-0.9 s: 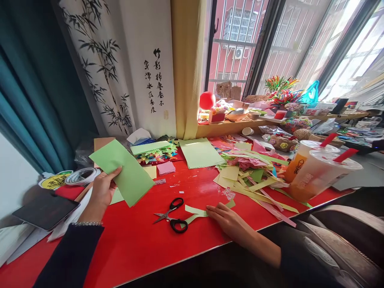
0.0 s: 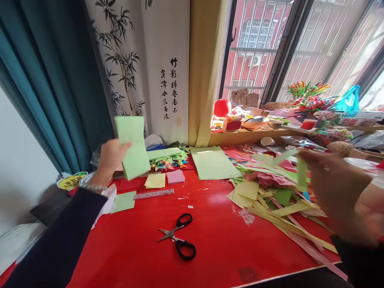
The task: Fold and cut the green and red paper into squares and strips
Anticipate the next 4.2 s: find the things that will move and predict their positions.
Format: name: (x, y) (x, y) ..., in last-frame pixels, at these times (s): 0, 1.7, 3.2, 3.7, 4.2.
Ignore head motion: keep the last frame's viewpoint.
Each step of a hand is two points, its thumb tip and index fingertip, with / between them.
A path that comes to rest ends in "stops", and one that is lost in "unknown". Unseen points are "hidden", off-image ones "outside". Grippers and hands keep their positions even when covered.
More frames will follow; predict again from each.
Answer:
stack of long green paper sheets: (133, 147) (162, 146) (189, 192) (187, 186) (188, 190)
left hand: (133, 144)/(129, 146) (148, 146)/(147, 145) (164, 188)/(165, 191) (170, 189)/(168, 181) (171, 191)/(172, 187)
right hand: (304, 156)/(303, 151) (176, 144)/(176, 144) (208, 188)/(207, 172) (208, 187)/(209, 170) (207, 187)/(202, 182)

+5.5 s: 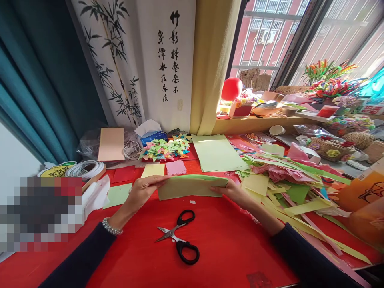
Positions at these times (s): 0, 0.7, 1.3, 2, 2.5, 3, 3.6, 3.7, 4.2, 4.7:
stack of long green paper sheets: (192, 186) (194, 187) (196, 176) (194, 180) (193, 182) (195, 180) (195, 181) stops
red paper square: hidden hidden hidden (129, 157) (171, 184) (172, 184) (172, 186) stops
left hand: (162, 183)/(169, 177) (170, 184)/(171, 177) (123, 174)/(110, 178) (125, 160)/(123, 164) (167, 184)/(161, 175) (167, 186)/(163, 189) (167, 187)/(166, 189) (167, 188)/(166, 188) (169, 189)/(165, 191) (171, 191)/(168, 193)
right hand: (212, 190)/(205, 184) (214, 185)/(212, 187) (217, 180)/(214, 179) (214, 183)/(211, 181) (214, 184)/(210, 182) (217, 182)/(210, 179) (216, 185)/(209, 178) (216, 186)/(209, 178) (216, 186)/(209, 180) (220, 184)/(213, 180)

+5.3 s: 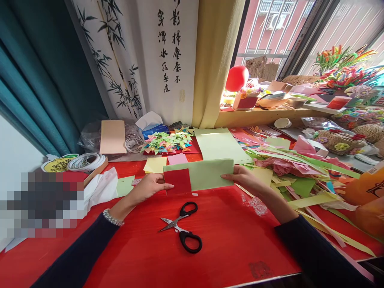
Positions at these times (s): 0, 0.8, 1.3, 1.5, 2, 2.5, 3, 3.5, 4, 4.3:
left hand: (173, 186)/(169, 188) (171, 184)/(169, 189) (175, 187)/(166, 192) (176, 189)/(169, 193) (174, 192)/(167, 198) (174, 191)/(169, 195) (175, 185)/(168, 188) (175, 186)/(168, 192) stops
right hand: (224, 177)/(216, 171) (221, 180)/(213, 174) (224, 177)/(218, 174) (224, 177)/(217, 172) (224, 178)/(218, 175) (225, 178)/(217, 170) (225, 169)/(220, 159) stops

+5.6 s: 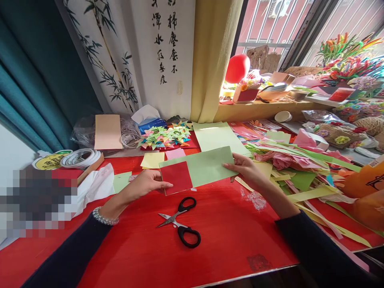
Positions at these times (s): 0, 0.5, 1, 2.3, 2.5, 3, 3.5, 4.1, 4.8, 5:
stack of long green paper sheets: (197, 169) (197, 169) (196, 168) (197, 172) (197, 170) (198, 170) (198, 169) (193, 166) (184, 152) (179, 143)
red paper square: (176, 178) (176, 177) (174, 175) (175, 180) (175, 178) (175, 178) (176, 178) (173, 175) (162, 164) (157, 158)
black-handled scissors: (178, 220) (178, 220) (178, 220) (178, 220) (178, 220) (178, 220) (178, 220) (178, 220) (184, 212) (189, 196)
left hand: (173, 184)/(165, 188) (173, 184)/(166, 187) (170, 179)/(166, 183) (173, 185)/(169, 185) (173, 184)/(167, 184) (173, 184)/(171, 186) (173, 185)/(169, 188) (170, 181)/(163, 184) (162, 170)/(159, 172) (157, 165)/(157, 166)
right hand: (225, 165)/(219, 154) (225, 165)/(218, 155) (224, 166)/(217, 157) (225, 165)/(217, 156) (226, 164)/(219, 154) (228, 164)/(221, 153) (228, 163)/(221, 153) (233, 157)/(232, 145) (194, 221)/(183, 207) (188, 210)/(182, 196)

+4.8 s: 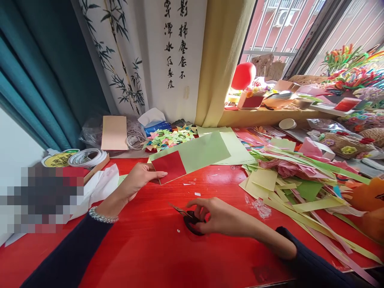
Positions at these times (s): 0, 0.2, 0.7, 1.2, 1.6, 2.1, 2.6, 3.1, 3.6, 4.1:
stack of long green paper sheets: (191, 156) (186, 148) (197, 154) (199, 156) (200, 156) (200, 156) (200, 156) (202, 163) stops
red paper square: (169, 167) (164, 161) (173, 168) (175, 170) (175, 170) (175, 170) (176, 171) (178, 176) stops
black-handled scissors: (190, 217) (195, 201) (202, 191) (203, 193) (203, 192) (202, 192) (202, 194) stops
left hand: (168, 173)/(165, 175) (164, 168)/(164, 169) (172, 175)/(169, 178) (174, 177)/(172, 178) (175, 177)/(172, 179) (175, 177)/(171, 182) (174, 178)/(167, 183) (175, 183)/(170, 188) stops
right hand: (199, 227)/(188, 212) (194, 216)/(188, 201) (198, 198)/(191, 188) (199, 197)/(191, 187) (199, 196)/(191, 188) (197, 197)/(195, 195) (197, 199)/(196, 196) (197, 198)/(192, 195) (195, 200)/(196, 199) (196, 197)/(196, 201)

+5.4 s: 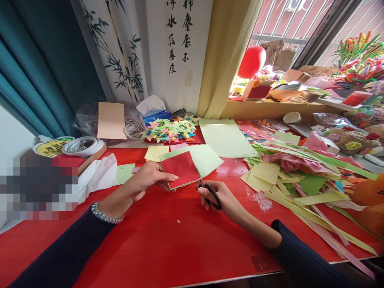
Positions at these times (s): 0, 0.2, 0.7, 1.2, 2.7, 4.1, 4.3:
stack of long green paper sheets: (196, 162) (196, 163) (196, 163) (199, 165) (199, 165) (203, 166) (203, 165)
red paper square: (181, 170) (181, 170) (181, 170) (183, 173) (183, 173) (185, 177) (185, 178)
left hand: (181, 181)/(175, 181) (182, 181)/(175, 182) (181, 180)/(174, 182) (181, 183)/(178, 185) (182, 184)/(176, 186) (184, 187)/(178, 191) (185, 187)/(177, 191)
right hand: (197, 188)/(197, 194) (197, 189)/(198, 195) (197, 187)/(201, 199) (200, 184)/(200, 201) (197, 188)/(203, 200) (200, 182)/(203, 200) (199, 183)/(204, 197)

